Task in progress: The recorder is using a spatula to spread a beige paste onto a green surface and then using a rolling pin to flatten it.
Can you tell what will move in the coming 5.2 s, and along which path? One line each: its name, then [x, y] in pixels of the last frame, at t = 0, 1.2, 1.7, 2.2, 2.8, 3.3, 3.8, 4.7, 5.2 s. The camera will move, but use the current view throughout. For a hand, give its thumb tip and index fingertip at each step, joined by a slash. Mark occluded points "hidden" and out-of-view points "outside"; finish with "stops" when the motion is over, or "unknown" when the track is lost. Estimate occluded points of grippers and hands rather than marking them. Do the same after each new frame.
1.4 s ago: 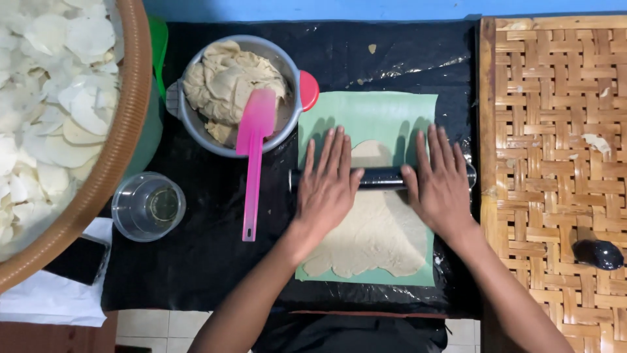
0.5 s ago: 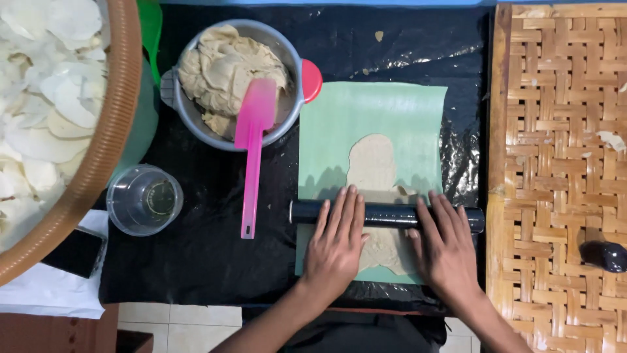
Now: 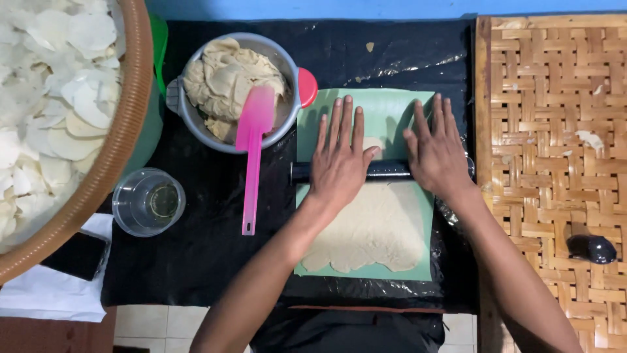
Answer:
black rolling pin: [382, 171] [387, 163] [387, 163] [387, 163] [372, 163] [366, 150] [360, 147] [350, 144] [348, 144]
pink spatula: [255, 149] [251, 122] [263, 117] [265, 127] [315, 189] [372, 196] [362, 201] [367, 220] [362, 214]
gray bowl of paste with red handle: [240, 93] [244, 101] [243, 101] [250, 101] [243, 96] stops
left hand: [378, 152]/[358, 112] [257, 119]/[249, 115] [271, 116]/[270, 122] [264, 117]/[265, 117] [310, 180]/[306, 188] [371, 208]/[381, 182] [359, 225]/[380, 186] [368, 241]/[385, 202] [360, 241]/[374, 199]
right hand: [408, 131]/[421, 101] [305, 103]/[317, 78] [304, 103]/[315, 77] [307, 103]/[319, 77] [407, 186]/[412, 128] [407, 137]/[427, 86] [404, 128]/[423, 83] [395, 128]/[417, 102] [392, 129]/[417, 101]

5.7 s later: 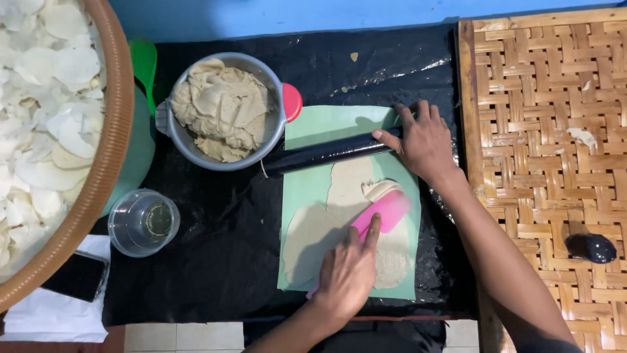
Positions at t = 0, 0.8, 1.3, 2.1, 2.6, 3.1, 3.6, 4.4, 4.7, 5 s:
black rolling pin: [333, 152] [334, 155] [349, 158] [364, 199] [359, 204] [365, 223] [367, 196] [363, 196] [362, 181] [361, 175]
pink spatula: [362, 229] [224, 157] [236, 159] stops
left hand: [360, 252]/[373, 212] [228, 153]/[217, 128] [320, 163]/[317, 135] [367, 211]/[359, 173] [361, 220]/[353, 179] [346, 243]/[357, 216] [376, 186]/[361, 149] [372, 193]/[355, 156] [373, 151]/[353, 114] [373, 150]/[353, 121]
right hand: [374, 135]/[400, 106] [374, 142]/[398, 108] [389, 169]/[404, 137] [406, 205]/[416, 170] [403, 212]/[422, 174] [412, 245]/[421, 216] [407, 185]/[419, 152] [405, 190]/[414, 159] [401, 148]/[409, 119] [397, 133]/[403, 112]

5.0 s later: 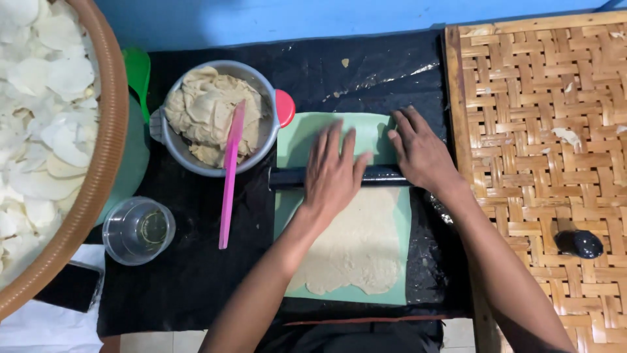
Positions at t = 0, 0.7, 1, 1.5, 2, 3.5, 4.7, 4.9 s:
black rolling pin: [357, 176] [354, 196] [361, 203] [364, 173] [358, 189] [342, 162] [348, 174] [324, 179]
light green sheet: [343, 207] [343, 207] [343, 207] [343, 207] [343, 207] [343, 207] [347, 212] [364, 190]
flattened beige dough: [349, 237] [349, 237] [349, 237] [349, 237] [349, 237] [349, 237] [351, 234] [367, 212]
left hand: [368, 152]/[348, 123] [362, 214]/[358, 184] [364, 224]/[359, 192] [372, 160]/[354, 121] [361, 203]/[352, 173] [354, 172]/[342, 141] [359, 182]/[350, 154] [346, 186]/[329, 163]
right hand: [392, 133]/[397, 112] [401, 199]/[413, 174] [402, 219]/[412, 188] [401, 158]/[410, 125] [396, 206]/[410, 175] [403, 111]/[410, 107] [399, 122]/[389, 113] [416, 106]/[408, 97]

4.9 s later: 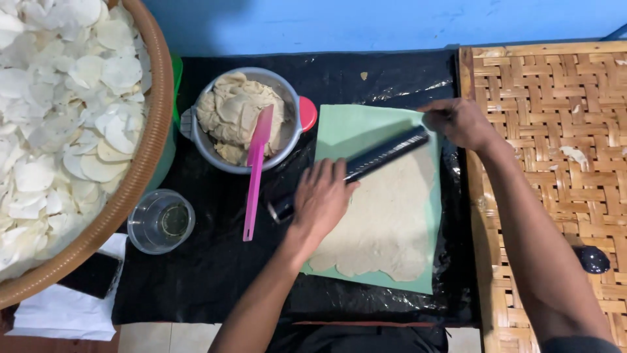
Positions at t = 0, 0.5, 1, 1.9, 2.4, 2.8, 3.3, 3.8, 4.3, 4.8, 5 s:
black rolling pin: [351, 172] [289, 195] [283, 209] stops
pink spatula: [257, 165] [257, 165] [257, 165] [231, 159] [245, 156] [259, 155] [259, 151] [255, 160] [250, 149] [278, 175] [305, 191]
light green sheet: [374, 196] [384, 198] [393, 196] stops
flattened beige dough: [377, 218] [388, 218] [396, 217] stops
left hand: [360, 188]/[346, 166] [302, 200]/[280, 183] [323, 213]/[293, 188] [229, 162]/[225, 161] [250, 151]/[250, 166] [264, 144]/[257, 159] [265, 141]/[256, 153] [257, 151]/[243, 177] [250, 139]/[249, 155] [273, 167]/[274, 179] [302, 190]/[294, 207]
right hand: [428, 119]/[421, 111] [435, 124]/[429, 110] [440, 115]/[429, 102] [299, 124]/[311, 98] [300, 125]/[309, 97] [300, 124]/[310, 97] [305, 122]/[313, 98] [314, 119]/[317, 99] [326, 132]/[318, 129] [366, 205]/[353, 179] [387, 193]/[374, 173]

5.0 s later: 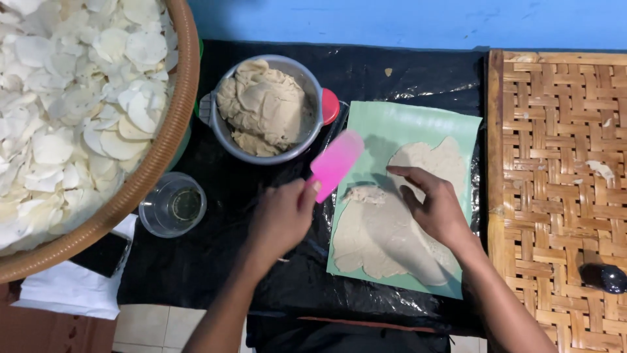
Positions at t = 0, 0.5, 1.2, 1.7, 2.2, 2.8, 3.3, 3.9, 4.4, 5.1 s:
black rolling pin: [310, 182] [310, 182] [310, 184] [331, 207] [369, 203] [374, 181] [369, 185] [376, 219] [376, 203] [376, 198]
pink spatula: [317, 184] [268, 141] stops
left hand: [316, 183]/[305, 199] [273, 155]/[259, 146] [313, 205]/[291, 185] [318, 229]/[309, 195] [341, 218]/[353, 192] [368, 173]/[354, 139] [352, 206]/[349, 176] [345, 242]/[343, 217] [358, 201]/[339, 167] [359, 190]/[343, 155]
right hand: [400, 192]/[389, 171] [395, 188]/[392, 179] [402, 122]/[395, 93] [393, 124]/[381, 109] [399, 207]/[403, 178] [397, 156]/[405, 124] [403, 168]/[421, 133] [407, 239]/[420, 205] [406, 197]/[417, 165] [405, 188]/[421, 153]

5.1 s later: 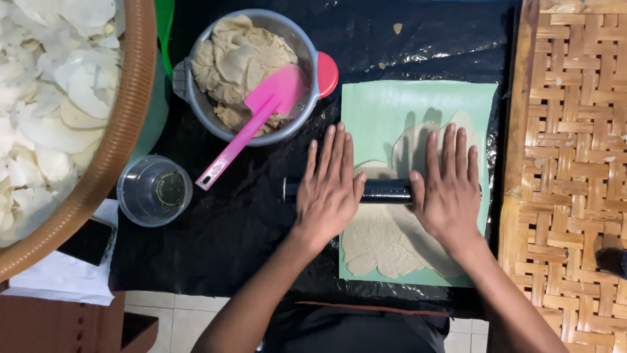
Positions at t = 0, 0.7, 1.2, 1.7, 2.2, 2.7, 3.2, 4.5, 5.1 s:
black rolling pin: [382, 191] [383, 212] [381, 187] [385, 199] [385, 163] [384, 169] [390, 182] [396, 175] [397, 138]
left hand: [363, 175]/[345, 134] [371, 223]/[348, 183] [373, 174]/[348, 129] [368, 207]/[349, 166] [371, 128]/[350, 88] [357, 188]/[357, 154] [364, 200]/[356, 168] [366, 192]/[361, 160] [381, 121]/[361, 82]
right hand: [414, 173]/[436, 133] [408, 217]/[432, 178] [409, 163]/[428, 123] [406, 198]/[426, 160] [407, 113]/[424, 75] [407, 111]/[415, 84] [410, 184]/[422, 154] [407, 171]/[435, 130] [409, 111]/[421, 75]

